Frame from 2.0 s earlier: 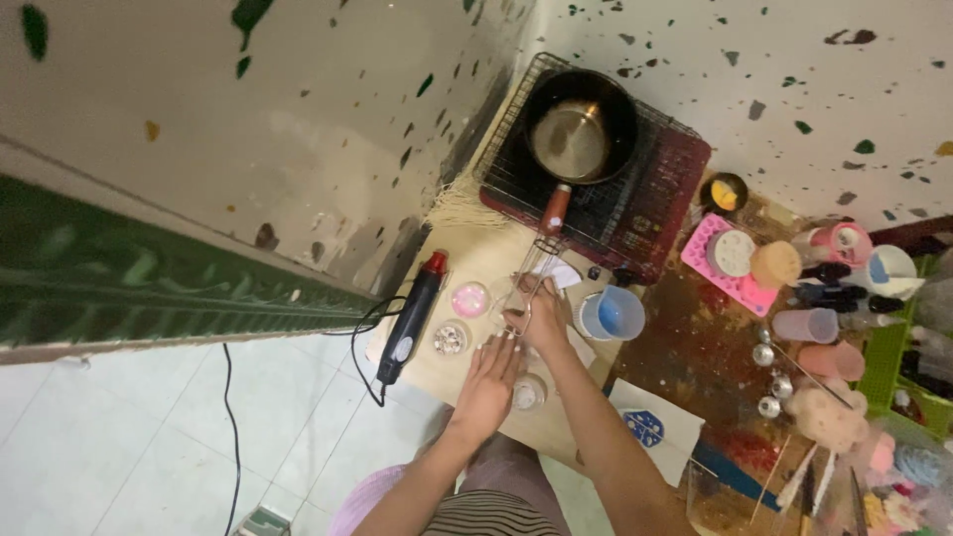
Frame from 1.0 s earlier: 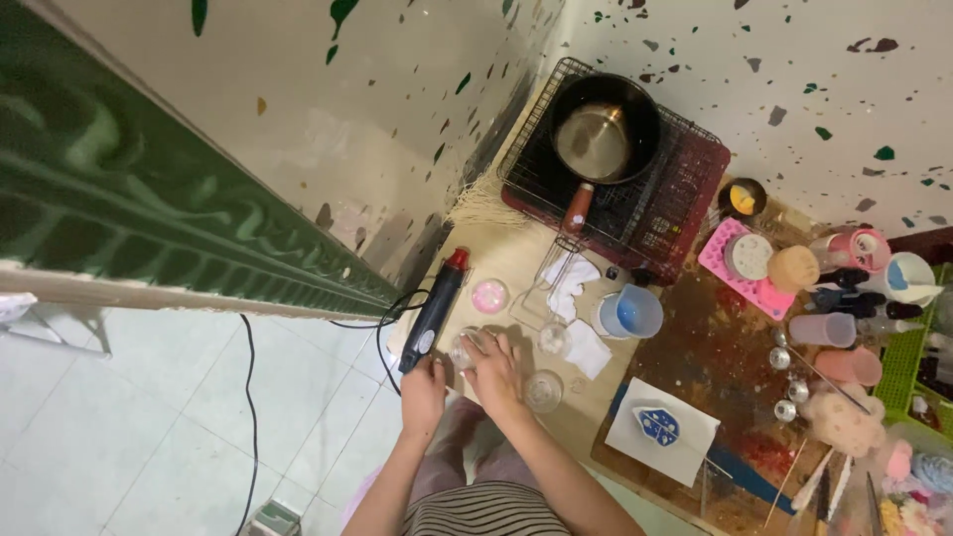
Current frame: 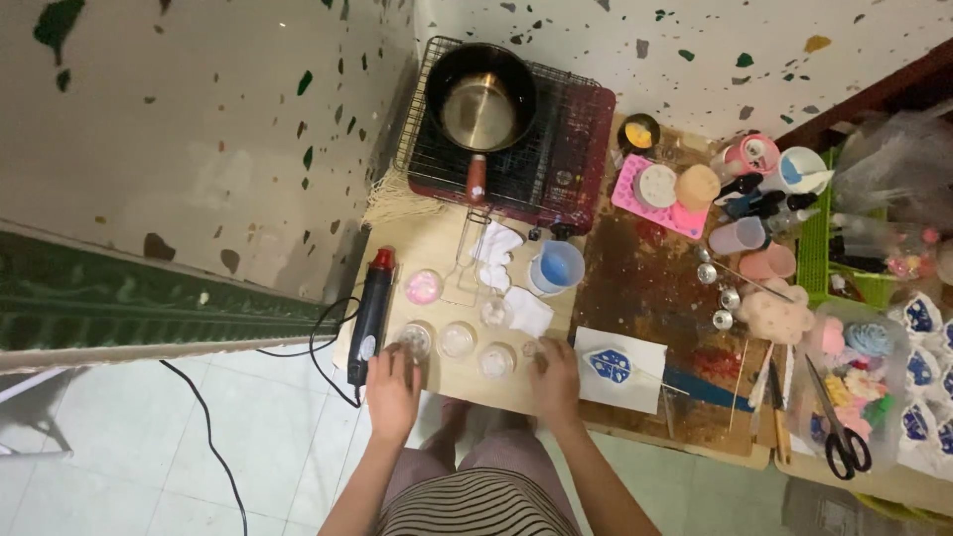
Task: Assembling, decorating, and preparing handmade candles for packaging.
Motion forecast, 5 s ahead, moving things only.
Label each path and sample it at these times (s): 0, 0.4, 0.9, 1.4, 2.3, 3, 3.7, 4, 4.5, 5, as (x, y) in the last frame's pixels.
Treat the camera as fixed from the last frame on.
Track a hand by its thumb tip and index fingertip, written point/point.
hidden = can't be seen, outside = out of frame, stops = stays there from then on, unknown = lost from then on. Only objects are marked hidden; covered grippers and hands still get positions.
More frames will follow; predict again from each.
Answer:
tiny clear container: (533, 351) (524, 358) (490, 359) (467, 368) (531, 383) (514, 426) (496, 318) hidden hidden hidden
left hand: (415, 367)/(406, 347) (489, 372)/(492, 364) (472, 353)/(488, 353) (453, 370)/(469, 352) (511, 370)/(537, 370) (504, 410)/(525, 413) (441, 383)/(458, 386) (476, 389)/(485, 394) (597, 387)/(596, 397) (587, 381)/(588, 389)
right hand: (535, 362)/(543, 338) (520, 367)/(527, 342) (512, 332)/(507, 315) (479, 288)/(494, 274) (542, 406)/(528, 374) (527, 451)/(526, 423) (492, 329)/(493, 308) (569, 355)/(569, 339) (635, 388)/(635, 372) (634, 381)/(635, 375)

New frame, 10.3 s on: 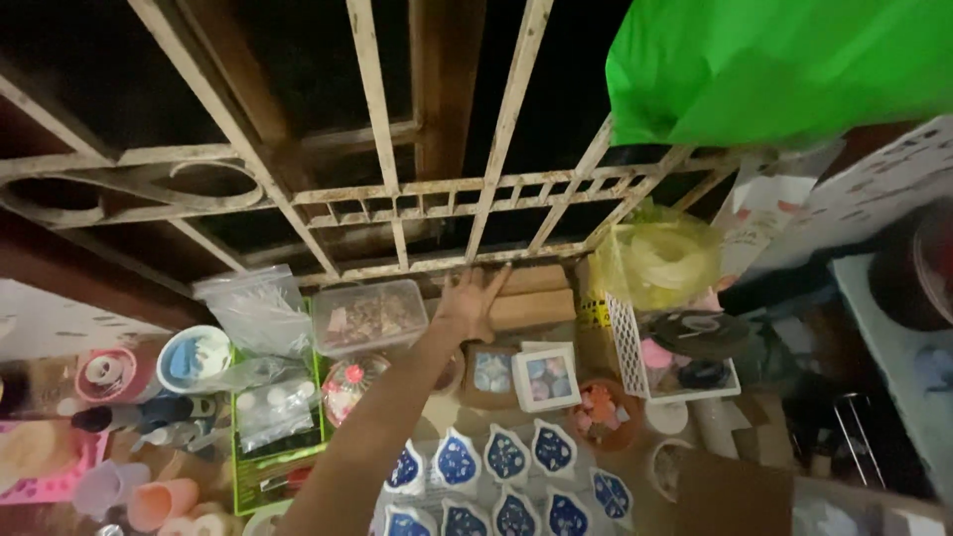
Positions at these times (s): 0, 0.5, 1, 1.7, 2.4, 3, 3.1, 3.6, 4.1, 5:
small narrow cardboard box: (524, 298) (377, 363) outside outside outside outside outside outside outside outside
left hand: (491, 342)/(505, 265) (338, 481)/(268, 374) outside outside outside outside outside outside outside outside

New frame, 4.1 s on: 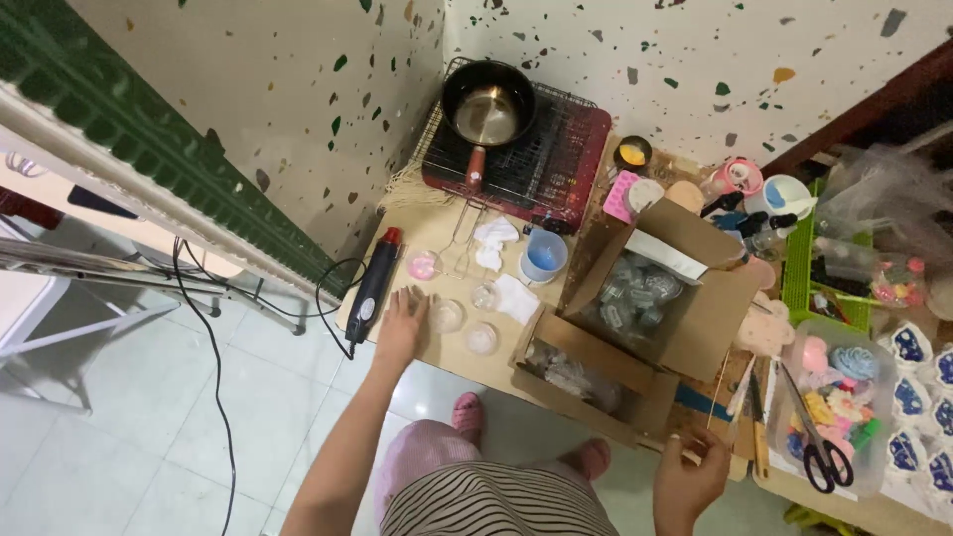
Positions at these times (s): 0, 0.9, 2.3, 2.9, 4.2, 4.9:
small round jar of silver beads: (408, 304) (485, 317) hidden hidden hidden hidden
small round jar of white beads: (447, 314) hidden (483, 345) (533, 353) hidden hidden
small clear plastic jar: (484, 296) (484, 296) (484, 296) (484, 296) (483, 305) (506, 313)
left hand: (412, 324)/(421, 291) (492, 347)/(486, 303) (487, 365)/(483, 324) (559, 393)/(564, 357) (492, 325)/(484, 294) (531, 331)/(522, 301)
right hand: (676, 439)/(697, 432) (595, 401)/(596, 390) (622, 423)/(629, 401) (614, 388)/(619, 371) (643, 386)/(646, 364) (632, 387)/(644, 367)

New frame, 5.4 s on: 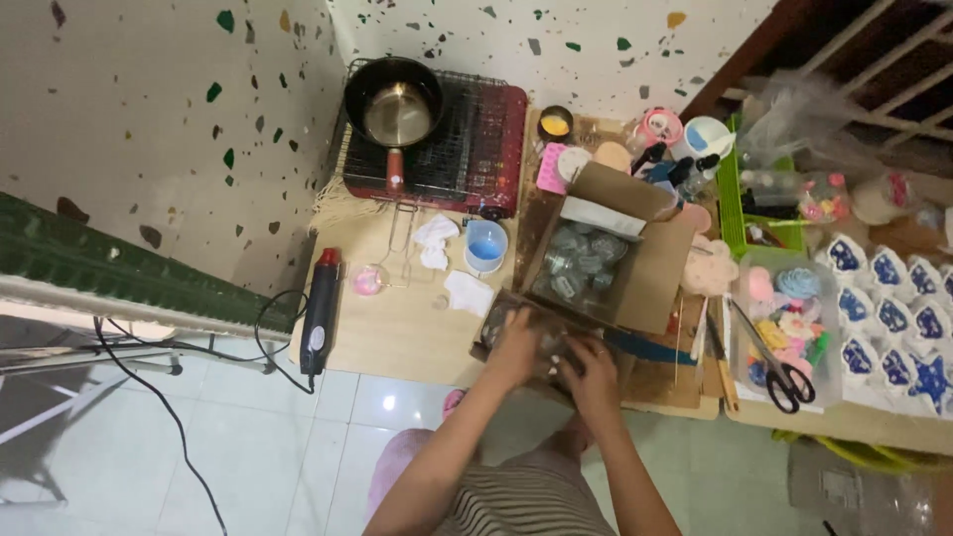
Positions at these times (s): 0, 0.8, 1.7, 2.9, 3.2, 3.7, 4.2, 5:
small round jar of pink beads: (368, 278) (368, 278) (371, 272) (576, 373) (576, 373) hidden hidden hidden
tiny clear container: (441, 302) (451, 336) hidden hidden hidden hidden hidden hidden
small narrow cardboard box: (545, 348) (538, 344) (542, 352) (553, 354) (557, 347) (541, 345) (540, 344) (525, 348)
left hand: (537, 353)/(539, 329) (471, 333)/(458, 313) (386, 289)/(359, 259) (505, 334)/(512, 319) (530, 357)/(537, 306) (501, 345)/(455, 301) (504, 353)/(483, 297) (481, 327)/(473, 327)
right hand: (563, 358)/(569, 337) (565, 349)/(558, 331) (583, 360)/(586, 335) (623, 368)/(639, 360) (608, 392)/(615, 374) (571, 392)/(600, 349) (525, 356)/(539, 330) (510, 341)/(511, 326)

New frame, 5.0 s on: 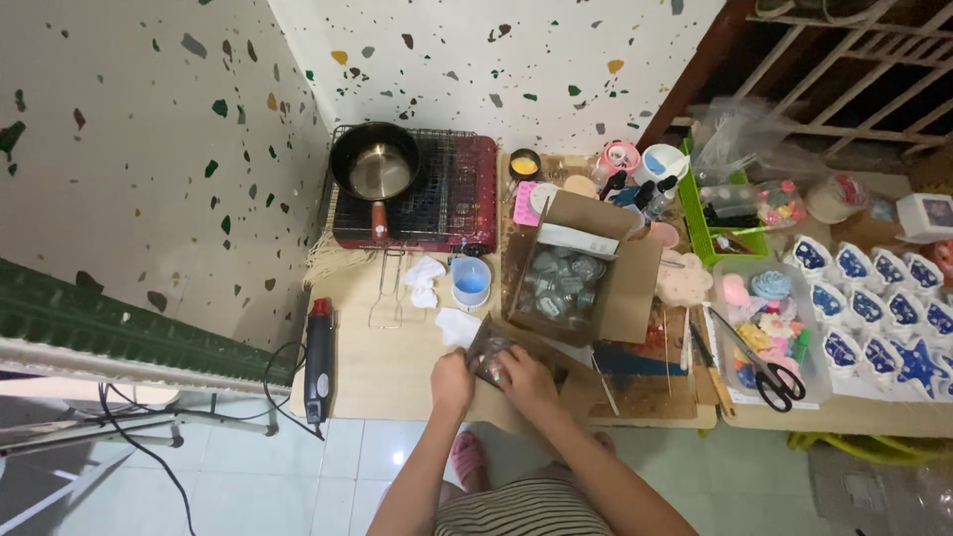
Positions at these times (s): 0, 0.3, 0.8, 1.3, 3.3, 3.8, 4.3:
small narrow cardboard box: (517, 377) (519, 371) (525, 367) (534, 379) outside (905, 158) (881, 174)
left hand: (473, 361)/(465, 362) (469, 357)/(463, 365) (488, 375)/(474, 346) (499, 416)/(493, 375) unknown
right hand: (501, 370)/(500, 356) (495, 377)/(492, 366) (526, 383)/(519, 359) (572, 371)/(573, 344) outside (925, 181)/(912, 127) (874, 201)/(874, 198)

